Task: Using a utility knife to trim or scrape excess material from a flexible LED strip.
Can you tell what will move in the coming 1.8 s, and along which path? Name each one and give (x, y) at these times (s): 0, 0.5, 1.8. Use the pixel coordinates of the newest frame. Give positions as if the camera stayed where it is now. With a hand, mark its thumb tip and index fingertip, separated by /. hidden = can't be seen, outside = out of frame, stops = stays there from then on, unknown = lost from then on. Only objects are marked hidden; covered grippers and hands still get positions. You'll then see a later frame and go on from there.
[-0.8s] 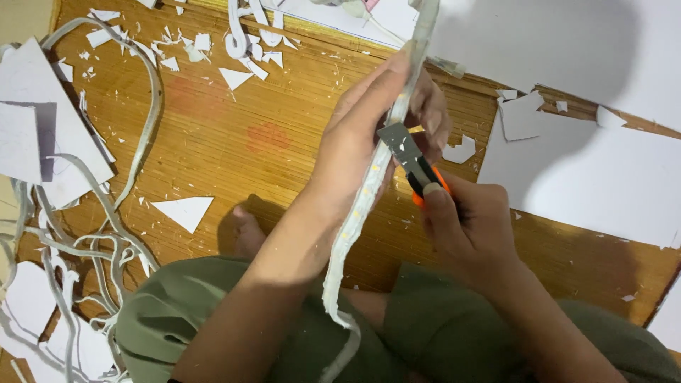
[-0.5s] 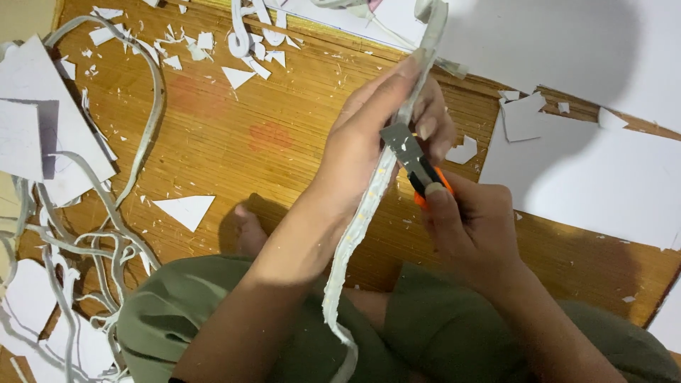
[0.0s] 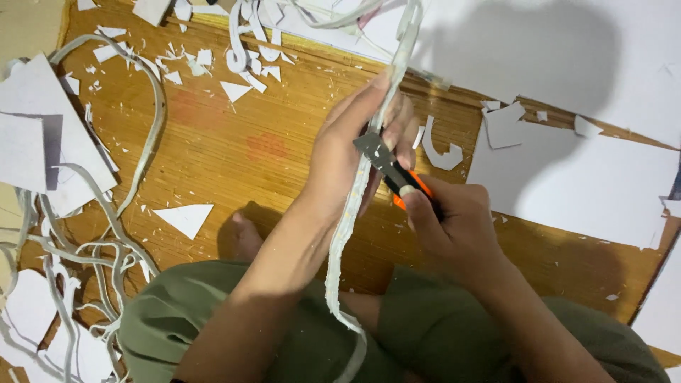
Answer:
orange and black utility knife: (398, 177) (385, 204) (390, 185)
white flexible LED strip: (360, 183) (339, 184) (350, 192)
left hand: (379, 78)/(386, 122) (379, 76)/(381, 117) (380, 88)/(414, 103)
right hand: (412, 198)/(406, 213) (395, 221)/(409, 236) (406, 204)/(401, 217)

